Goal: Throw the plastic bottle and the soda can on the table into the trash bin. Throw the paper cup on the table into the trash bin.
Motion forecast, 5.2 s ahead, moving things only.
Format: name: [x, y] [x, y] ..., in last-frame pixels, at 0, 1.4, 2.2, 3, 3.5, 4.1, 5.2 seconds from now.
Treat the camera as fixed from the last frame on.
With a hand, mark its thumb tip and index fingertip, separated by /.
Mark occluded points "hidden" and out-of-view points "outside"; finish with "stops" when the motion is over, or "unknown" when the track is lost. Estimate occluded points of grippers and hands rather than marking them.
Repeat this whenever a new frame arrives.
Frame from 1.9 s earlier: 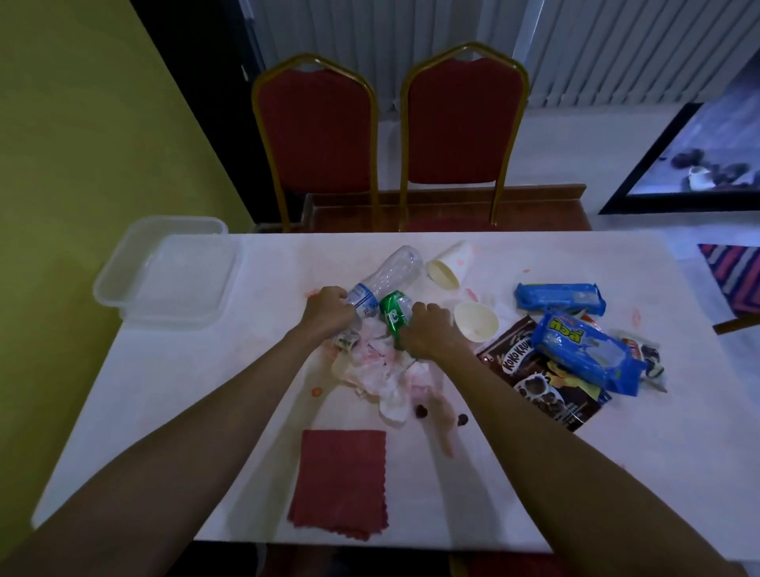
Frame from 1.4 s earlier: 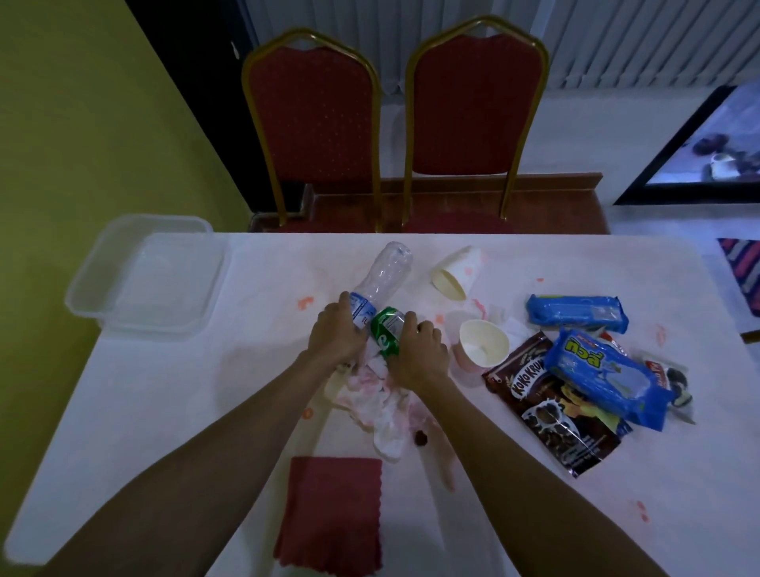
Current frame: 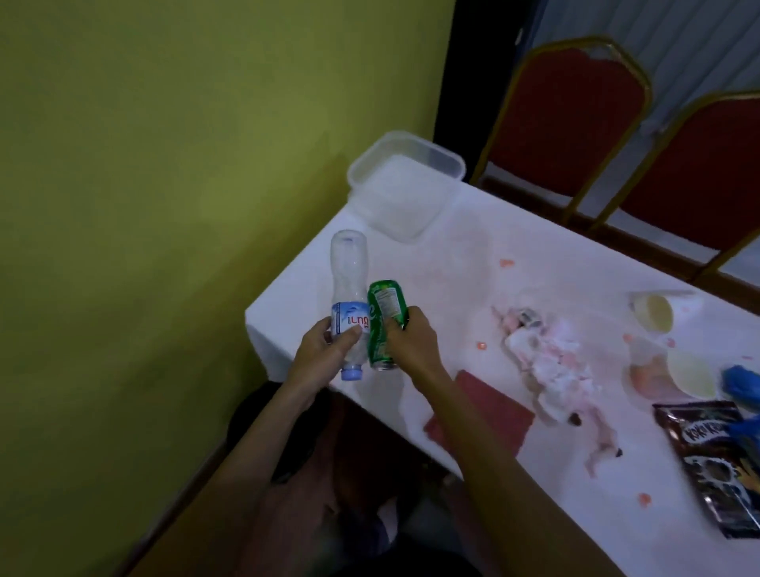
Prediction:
clear plastic bottle: [350, 300] [268, 440] [276, 454] stops
green soda can: [386, 322] [280, 431] hidden hidden hidden hidden hidden
white paper cup: [666, 310] [666, 310] [666, 310] [666, 310] [666, 310] [666, 310] [630, 323]
left hand: [360, 326]/[354, 322] [264, 445]/[267, 449] [247, 387]/[255, 381] [502, 338]/[508, 338] [553, 351]/[558, 349] [607, 323]/[612, 322] [651, 336]/[631, 293]
right hand: [390, 315]/[394, 319] [281, 438]/[287, 428] [288, 393]/[279, 390] [554, 374]/[540, 371] [614, 370]/[603, 365] [688, 362]/[726, 360] [679, 358]/[733, 350]

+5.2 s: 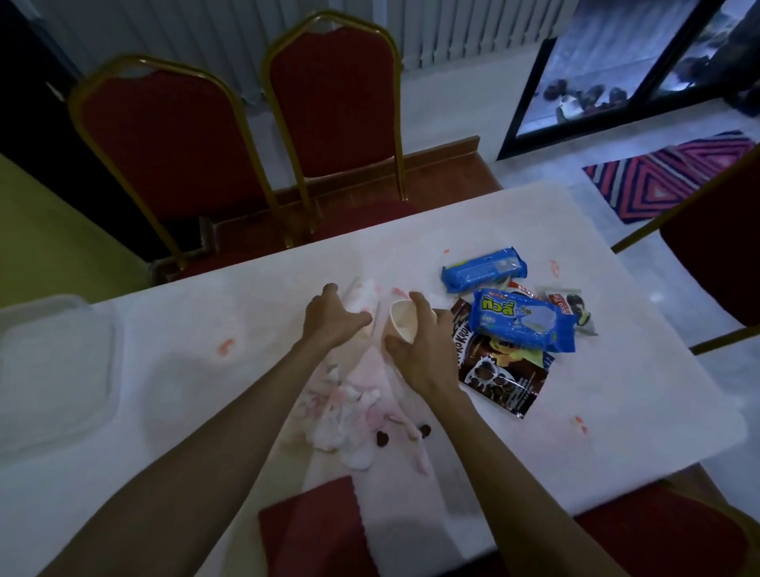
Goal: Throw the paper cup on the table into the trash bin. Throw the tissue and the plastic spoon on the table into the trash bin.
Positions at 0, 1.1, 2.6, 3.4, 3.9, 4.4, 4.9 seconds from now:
white paper cup: [360, 302] outside outside outside outside hidden hidden
pink-stained paper cup: [401, 325] outside outside hidden hidden hidden hidden
left hand: [370, 315]/[334, 286] outside outside outside outside/[241, 552] [330, 484]/[328, 460] [311, 449]/[312, 424]
right hand: [389, 333]/[412, 292] outside outside outside [288, 527]/[280, 521] [415, 454]/[405, 434] [398, 433]/[409, 436]

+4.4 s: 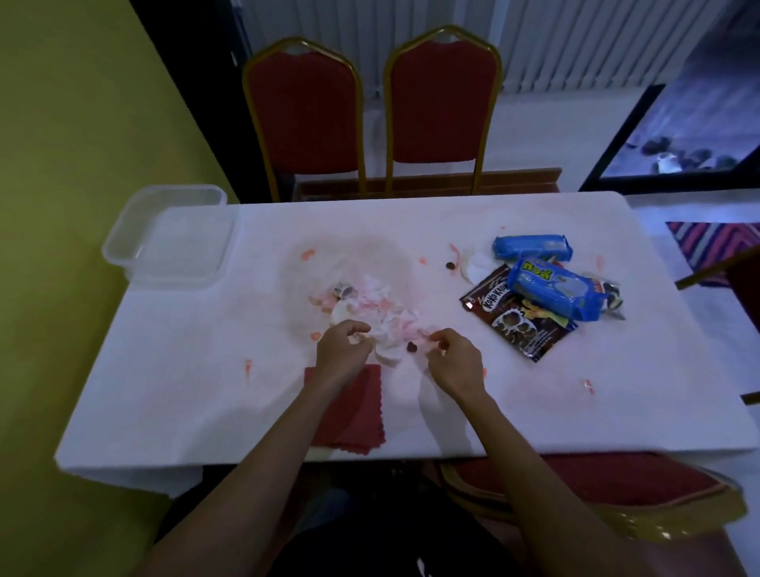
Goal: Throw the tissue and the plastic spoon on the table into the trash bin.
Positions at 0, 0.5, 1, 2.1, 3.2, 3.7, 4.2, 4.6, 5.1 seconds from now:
crumpled stained tissues: [380, 319] [380, 319] [386, 320] [402, 307] [395, 281] [392, 280] [389, 265] [385, 273] [393, 281]
white plastic spoon: [475, 268] [475, 268] [475, 268] [475, 268] [475, 268] [475, 268] [472, 260] [470, 253] [433, 242]
left hand: [369, 343]/[371, 330] [360, 320]/[364, 308] [376, 342]/[372, 308] [344, 292]/[354, 284] [393, 282]/[400, 273] [393, 271]/[391, 270] [370, 267]/[373, 260] [368, 272]/[368, 267] [378, 267]/[377, 265]
right hand: [438, 351]/[434, 338] [426, 342]/[435, 350] [424, 343]/[433, 337] [412, 294]/[409, 303] [403, 272]/[402, 277] [400, 274]/[399, 269] [457, 242]/[468, 243] [468, 233]/[474, 242] [440, 232]/[437, 238]

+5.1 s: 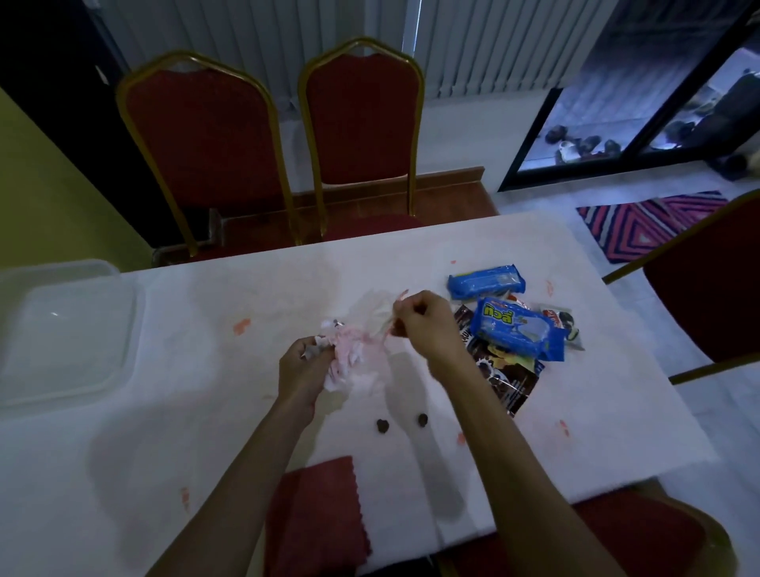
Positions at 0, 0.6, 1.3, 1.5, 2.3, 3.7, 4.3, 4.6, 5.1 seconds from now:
crumpled stained tissues: [350, 355] [332, 368] [278, 421] [238, 469] outside outside outside stops
white plastic spoon: [393, 316] [350, 353] [297, 439] [243, 494] outside outside hidden hidden hidden
left hand: [332, 346]/[330, 342] [334, 355]/[342, 359] [287, 462]/[276, 450] [235, 525]/[226, 509] outside outside outside outside [99, 564]/[114, 524]
right hand: [400, 304]/[398, 313] [354, 376]/[348, 378] [305, 461]/[301, 450] [261, 515]/[252, 504] outside outside outside outside [159, 518]/[149, 508]

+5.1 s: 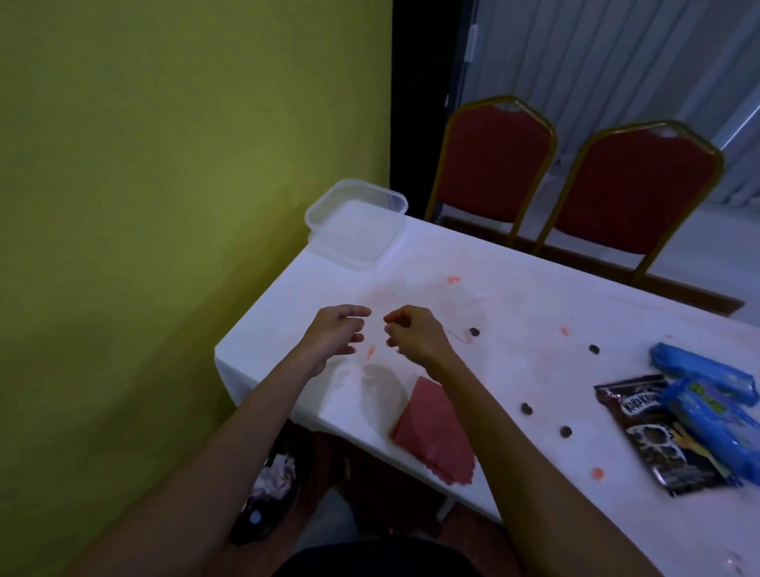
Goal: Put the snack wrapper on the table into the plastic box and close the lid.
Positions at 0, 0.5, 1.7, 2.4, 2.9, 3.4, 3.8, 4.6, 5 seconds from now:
clear plastic box: [356, 221] [356, 221] [364, 219] [460, 327] [463, 394] [457, 410] stops
left hand: [358, 324]/[370, 313] [343, 273]/[350, 268] [336, 243]/[320, 238] [404, 363]/[402, 330] [402, 422]/[399, 391] [399, 413]/[396, 396] [416, 399]/[403, 368] [616, 435]/[633, 426] [635, 460]/[643, 452]
right hand: [391, 326]/[386, 320] [379, 272]/[378, 270] [389, 250]/[402, 245] [507, 376]/[523, 375] [519, 455]/[528, 454] [515, 463]/[512, 449] [510, 446]/[538, 437] [665, 456]/[690, 449] [706, 473]/[712, 492]

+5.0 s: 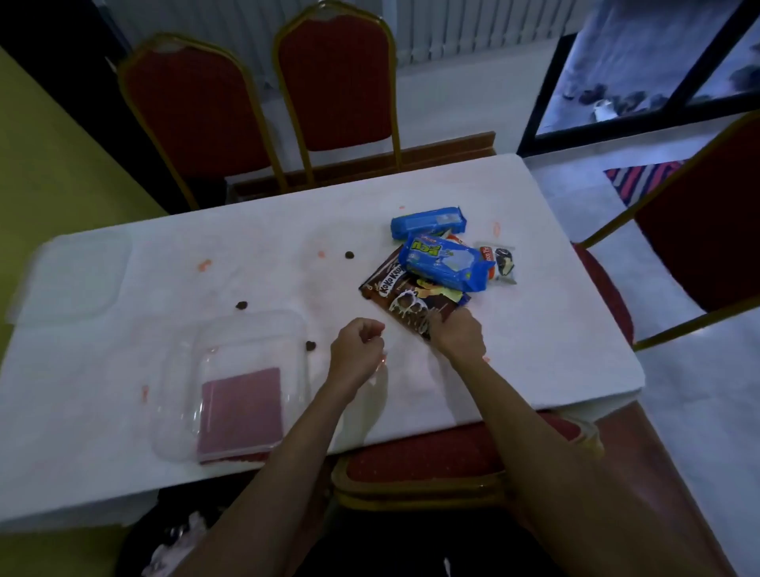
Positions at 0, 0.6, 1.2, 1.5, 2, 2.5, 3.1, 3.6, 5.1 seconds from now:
brown Koko Krunch wrapper: [413, 295] [369, 309] [218, 322] [253, 372] [257, 391] [259, 390] [256, 389] [250, 390] [258, 387]
left hand: [374, 340]/[381, 328] [372, 310]/[373, 313] [202, 340]/[202, 326] [220, 379]/[228, 373] [229, 393]/[225, 393] [238, 386]/[213, 364] [242, 378]/[222, 370] [248, 356]/[231, 340] [382, 309]/[381, 294]
right hand: [434, 310]/[451, 318] [408, 330]/[408, 335] [285, 332]/[301, 326] [279, 354]/[279, 347] [282, 359]/[279, 352] [275, 356]/[277, 355] [282, 353]/[286, 351] [285, 351]/[286, 350] [434, 289]/[460, 263]

